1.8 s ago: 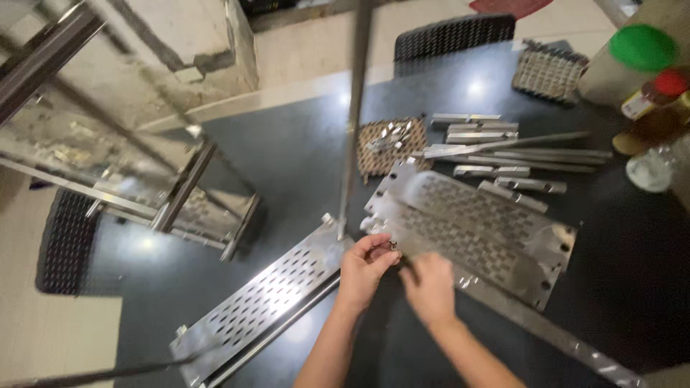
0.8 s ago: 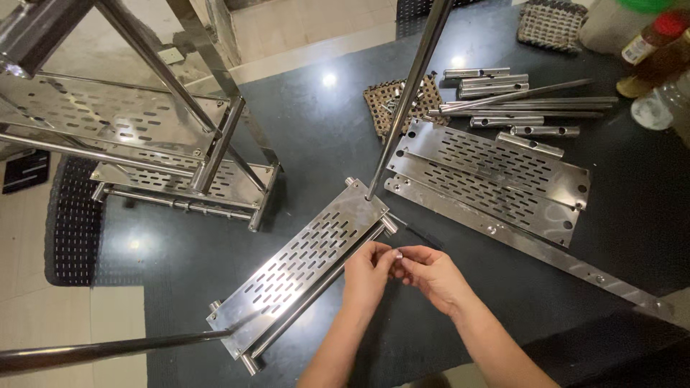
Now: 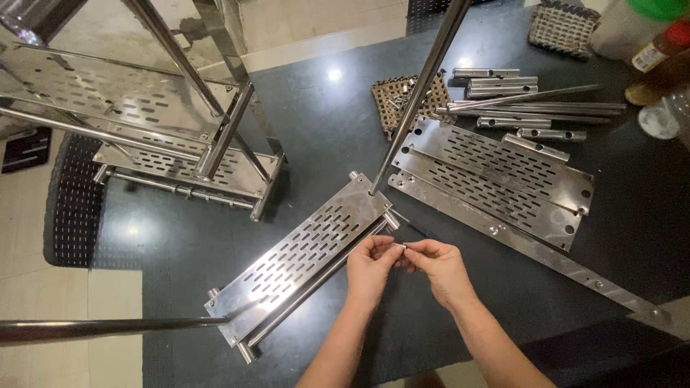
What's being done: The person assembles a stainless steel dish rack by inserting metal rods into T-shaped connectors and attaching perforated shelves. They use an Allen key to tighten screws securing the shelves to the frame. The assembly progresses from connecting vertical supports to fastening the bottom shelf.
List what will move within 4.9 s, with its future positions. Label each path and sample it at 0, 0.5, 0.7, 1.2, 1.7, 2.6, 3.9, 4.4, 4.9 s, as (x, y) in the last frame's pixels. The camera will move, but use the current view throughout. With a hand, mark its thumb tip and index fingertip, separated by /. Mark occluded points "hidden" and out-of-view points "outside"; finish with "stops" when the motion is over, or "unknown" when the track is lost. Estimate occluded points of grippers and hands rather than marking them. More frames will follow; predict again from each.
small steel screw: (404, 247) (416, 232) (403, 233) (390, 216) (389, 217) (390, 214) (381, 204) (383, 200) (390, 206)
small cylindrical steel nut: (400, 247) (394, 236) (396, 232) (384, 228) (385, 220) hidden hidden hidden hidden
left hand: (398, 248)/(394, 241) (384, 239)/(389, 234) (388, 236)/(392, 234) (387, 229)/(388, 219) (384, 222)/(387, 220) (382, 217)/(386, 221) (377, 218)/(386, 210) (378, 218)/(389, 212) (388, 229)/(385, 221)
right hand: (409, 252)/(404, 249) (425, 226)/(429, 233) (404, 240)/(407, 236) (395, 220)/(395, 212) (390, 222)/(390, 213) (392, 218)/(394, 211) (385, 206)/(384, 200) (389, 201)/(387, 196) (393, 207)/(389, 210)

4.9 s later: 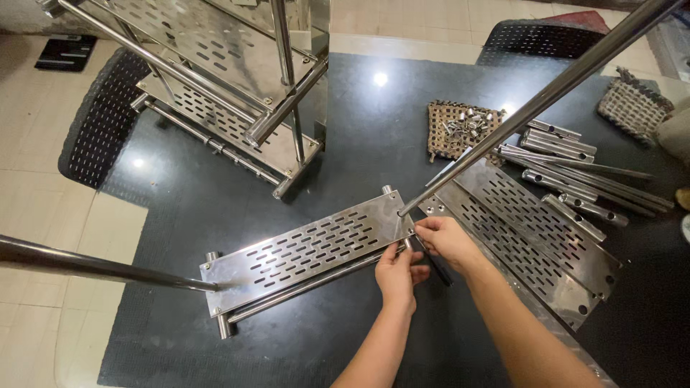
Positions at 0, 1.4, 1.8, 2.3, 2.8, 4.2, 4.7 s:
left hand: (407, 250)/(405, 240) (408, 237)/(408, 234) (408, 236)/(408, 234) (409, 236)/(409, 234) (401, 242)/(406, 243) (390, 238)/(395, 236) (391, 240)/(400, 238)
right hand: (417, 229)/(411, 231) (406, 224)/(413, 221) (405, 223)/(412, 224) (406, 221)/(413, 223) (448, 218)/(444, 215) (413, 244)/(415, 234) (407, 236)/(412, 227)

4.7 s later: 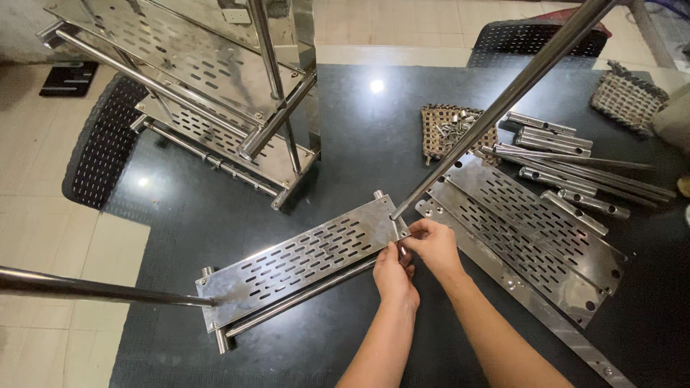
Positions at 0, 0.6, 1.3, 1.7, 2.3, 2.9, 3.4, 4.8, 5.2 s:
left hand: (389, 245)/(398, 243) (391, 240)/(401, 246) (392, 243)/(399, 246) (405, 250)/(405, 247) (403, 242)/(408, 242) (405, 239)/(409, 243) (407, 240)/(407, 243) (411, 248)/(402, 240) (409, 249)/(403, 238)
right hand: (405, 240)/(409, 232) (405, 243)/(406, 231) (419, 237)/(414, 223) (419, 225)/(417, 218) (406, 232)/(407, 226) (401, 237)/(401, 227) (407, 234)/(407, 228) (408, 223)/(408, 220) (404, 223)/(404, 219)

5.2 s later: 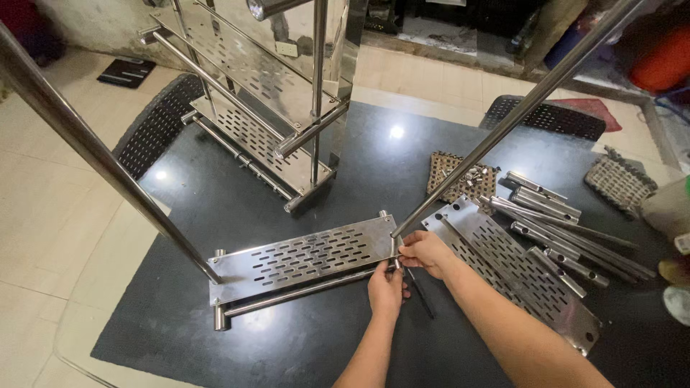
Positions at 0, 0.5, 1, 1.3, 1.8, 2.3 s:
black-handled screwdriver: (423, 300) (425, 277) (430, 248) (421, 241) (418, 241) (415, 235)
left hand: (401, 270)/(398, 259) (406, 259)/(399, 243) (406, 257)/(402, 247) (406, 257)/(402, 248) (405, 259)/(401, 250) (397, 261)/(402, 254)
right hand: (401, 247)/(401, 244) (428, 291)/(435, 279) (439, 252)/(437, 244) (437, 247)/(427, 240) (433, 248)/(422, 242) (425, 244)/(416, 230)

